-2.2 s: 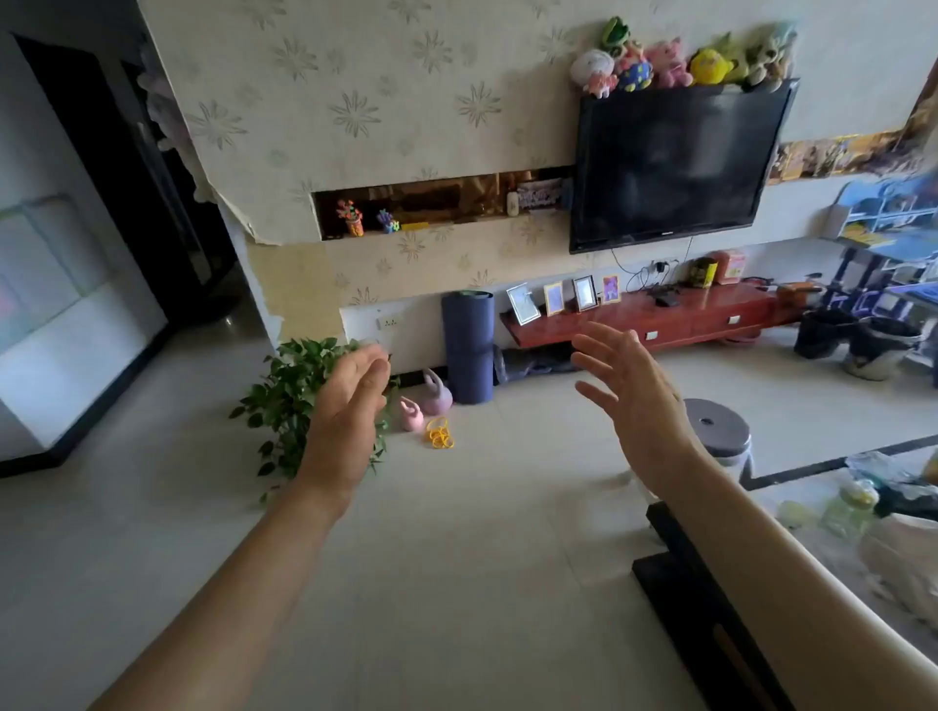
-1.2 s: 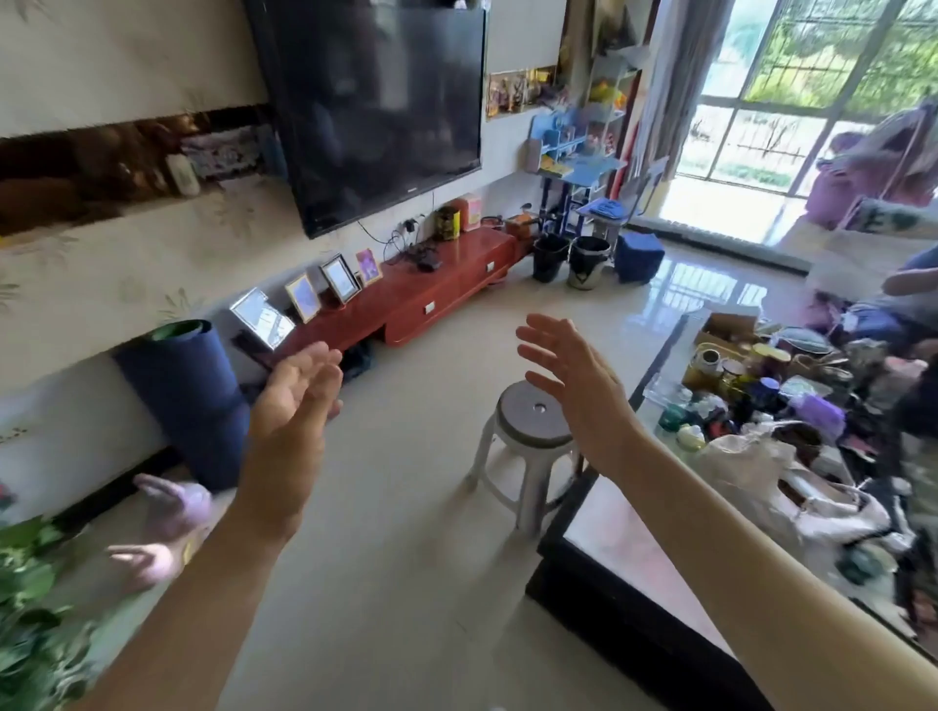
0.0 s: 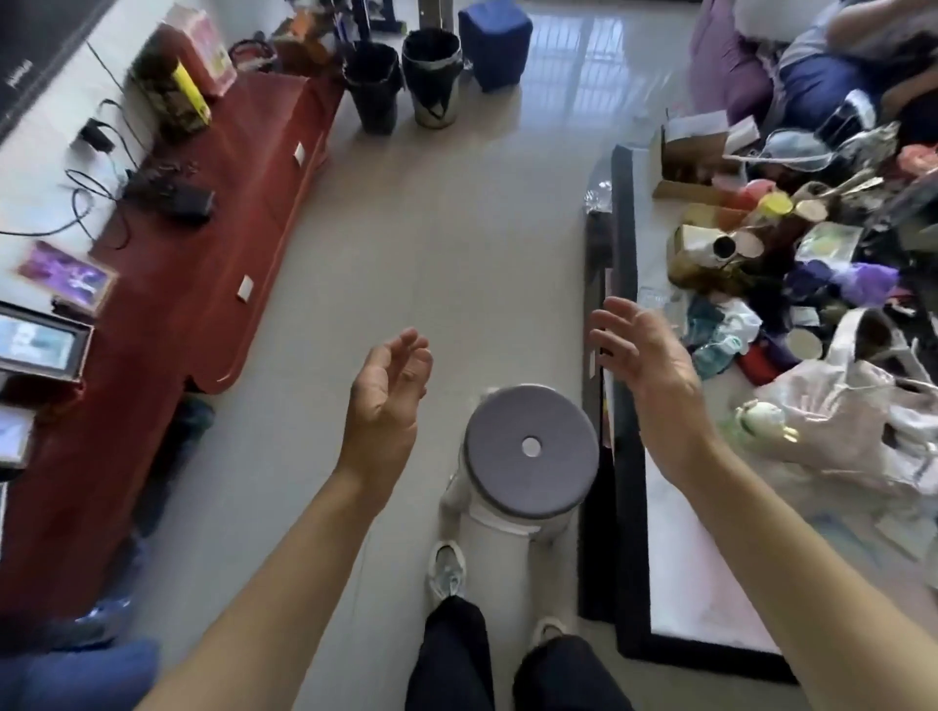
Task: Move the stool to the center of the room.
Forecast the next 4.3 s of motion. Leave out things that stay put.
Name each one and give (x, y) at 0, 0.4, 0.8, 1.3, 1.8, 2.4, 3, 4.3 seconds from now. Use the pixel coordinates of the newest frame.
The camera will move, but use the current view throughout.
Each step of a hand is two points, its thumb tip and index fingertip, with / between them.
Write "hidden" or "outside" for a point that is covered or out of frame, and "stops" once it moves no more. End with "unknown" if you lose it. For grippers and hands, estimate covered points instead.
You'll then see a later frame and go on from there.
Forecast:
round grey plastic stool: (529, 454) (529, 454) (530, 455) (529, 460) (529, 455) (513, 303) (511, 60) outside
left hand: (427, 353)/(421, 328) (472, 379)/(453, 372) (496, 428)/(466, 430) (494, 444)/(459, 443) (503, 439)/(464, 435) (475, 271)/(425, 272) outside outside
right hand: (635, 312)/(600, 299) (607, 359)/(593, 352) (585, 404)/(587, 399) (553, 429)/(577, 404) (547, 428)/(570, 398) (538, 259)/(578, 227) outside outside

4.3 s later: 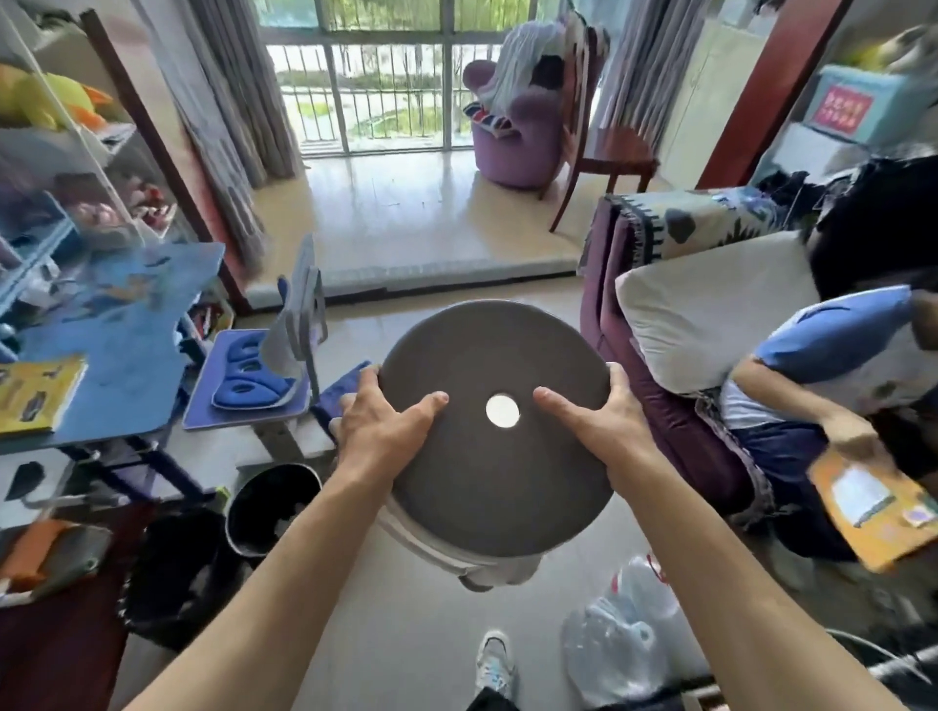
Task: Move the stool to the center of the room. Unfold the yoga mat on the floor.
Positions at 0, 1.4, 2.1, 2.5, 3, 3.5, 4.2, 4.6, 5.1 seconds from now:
round grey plastic stool: (498, 425) (465, 292) (454, 329) (454, 332) (454, 332) (454, 332) hidden hidden hidden
left hand: (440, 383)/(384, 365) (444, 267)/(423, 280) (434, 315)/(416, 321) (424, 278)/(403, 284) (391, 152)/(375, 160) (381, 46)/(363, 52) (121, 76)/(18, 111) outside unknown
right hand: (536, 385)/(589, 361) (487, 270)/(496, 275) (470, 305)/(484, 310) (459, 272)/(470, 270) (441, 136)/(447, 140) (440, 40)/(424, 41) (177, 51)/(118, 51) outside unknown

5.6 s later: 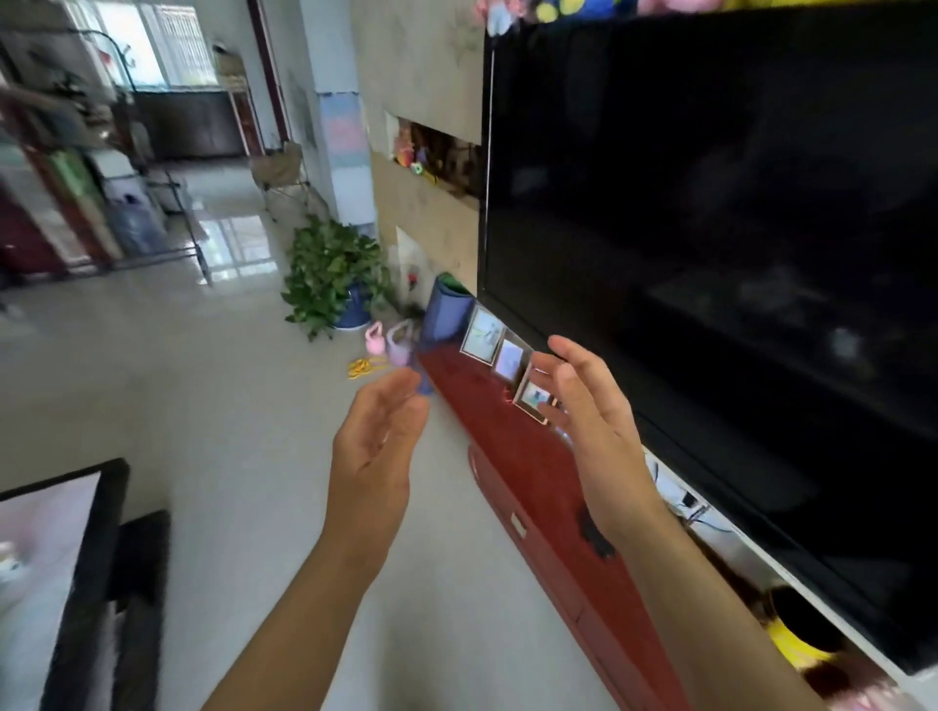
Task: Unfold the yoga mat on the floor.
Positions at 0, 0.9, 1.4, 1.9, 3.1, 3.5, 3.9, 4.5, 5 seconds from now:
blue and green yoga mat: (444, 317) (444, 317) (444, 317) (444, 317) (444, 317) (444, 317) (445, 314) (391, 296) (306, 303)
left hand: (428, 395)/(416, 371) (289, 212)/(288, 214) (293, 183)/(295, 184) (322, 165)/(327, 166) (432, 272)/(433, 276) (444, 274)/(438, 282) (432, 276)/(435, 280) (369, 272)/(371, 272) (288, 280)/(288, 279)
right hand: (558, 363)/(545, 336) (351, 203)/(351, 199) (344, 170)/(347, 171) (371, 160)/(376, 162) (439, 278)/(451, 286) (456, 289)/(461, 300) (446, 293)/(447, 295) (389, 275)/(390, 272) (308, 280)/(307, 279)

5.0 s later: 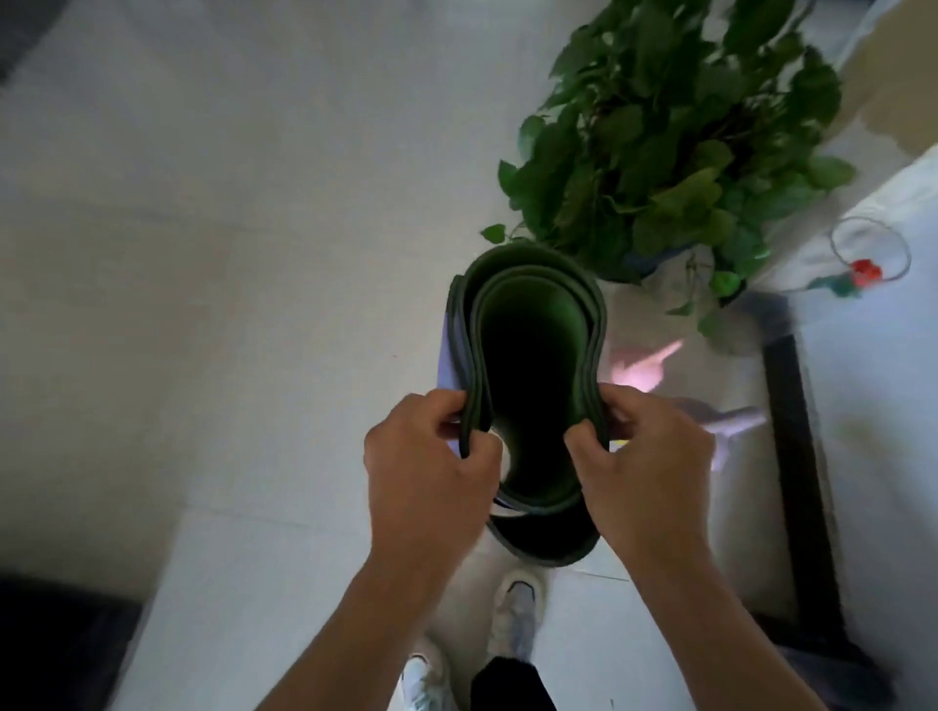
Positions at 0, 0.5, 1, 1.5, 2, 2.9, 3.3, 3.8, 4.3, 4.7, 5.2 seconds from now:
blue and green yoga mat: (525, 396) (459, 349) (549, 322) (604, 358) (674, 534) (464, 546) (441, 516) (430, 530) (424, 523) (436, 534) (434, 563)
left hand: (486, 422)/(490, 403) (414, 347)/(422, 326) (518, 298)/(530, 285) (556, 314)/(572, 303) (649, 482)/(667, 486) (410, 505)/(440, 478) (347, 476)/(379, 455) (311, 488)/(348, 493) (372, 488)/(399, 484) (387, 522)/(422, 498) (376, 557)/(415, 549)
right hand: (582, 425)/(577, 416) (512, 358)/(515, 370) (594, 320)/(591, 324) (619, 383)/(634, 364) (684, 614)/(722, 592) (389, 570)/(441, 624) (322, 524)/(370, 545) (283, 522)/(340, 552) (362, 499)/(398, 531) (365, 506)/(401, 533) (366, 558)/(387, 601)

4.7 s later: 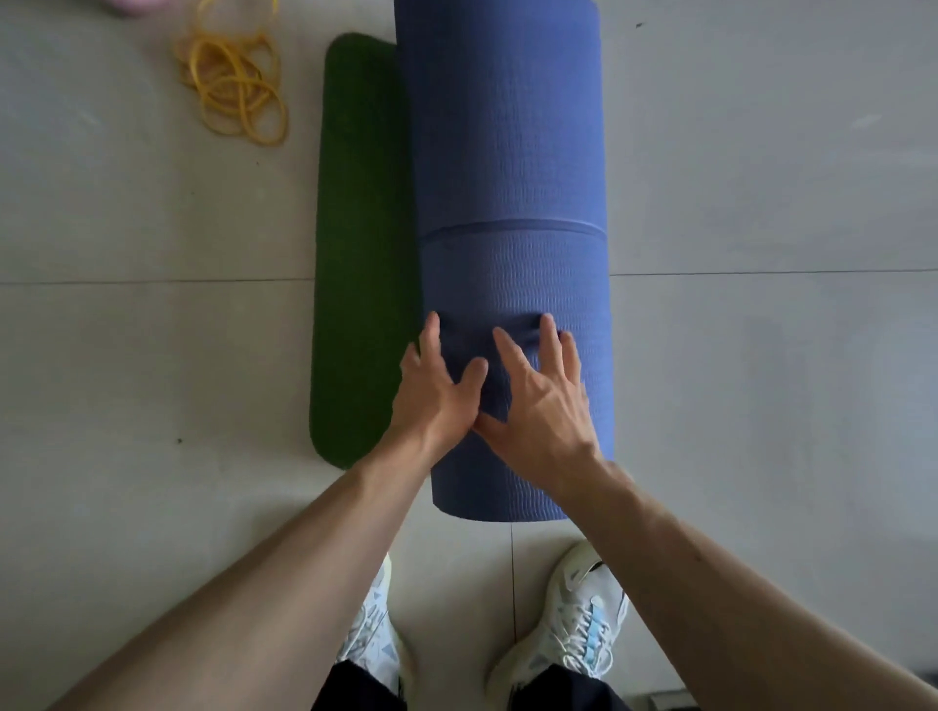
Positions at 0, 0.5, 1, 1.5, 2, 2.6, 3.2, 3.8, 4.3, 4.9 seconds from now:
blue and green yoga mat: (491, 249) (542, 243) (639, 236) (758, 230) (839, 218) outside outside outside outside outside
left hand: (489, 352)/(432, 309) (550, 359)/(522, 295) (699, 340)/(682, 289) (792, 375)/(767, 301) (875, 358)/(876, 296) outside outside outside outside outside
right hand: (467, 406)/(501, 324) (557, 374)/(612, 322) (658, 386)/(712, 326) (784, 397)/(829, 341) (856, 411)/(903, 361) outside outside outside outside outside

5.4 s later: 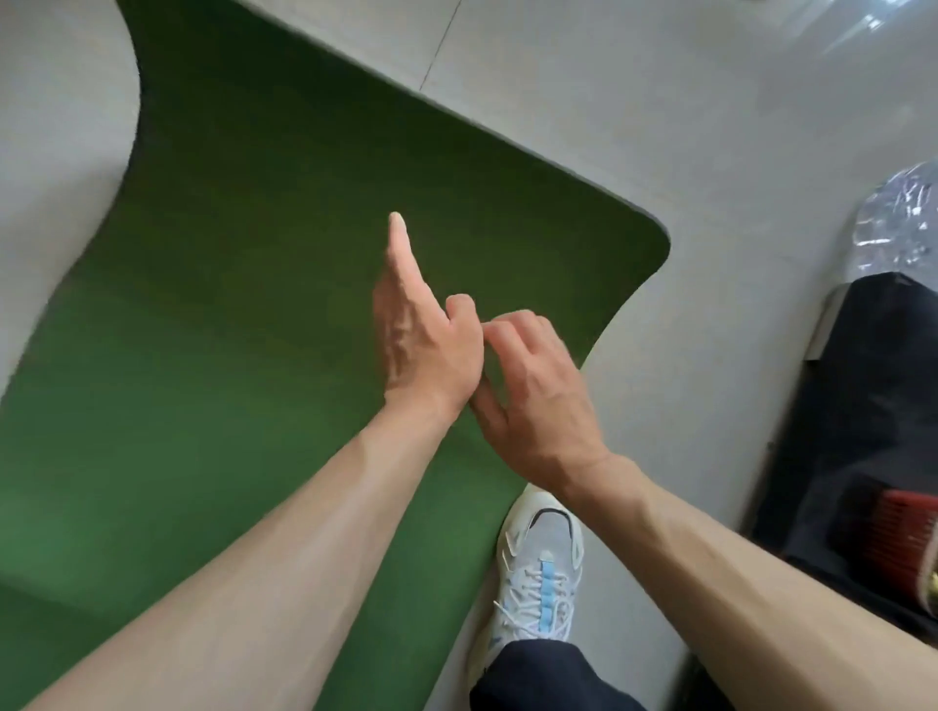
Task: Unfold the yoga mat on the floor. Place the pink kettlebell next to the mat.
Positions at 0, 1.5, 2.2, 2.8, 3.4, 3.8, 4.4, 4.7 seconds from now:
blue and green yoga mat: (293, 352) (231, 538) stops
left hand: (445, 302)/(395, 218) (383, 112)/(305, 30) (440, 226)/(422, 196) unknown
right hand: (475, 368)/(482, 341) (478, 202)/(496, 161) (468, 241)/(492, 211) unknown

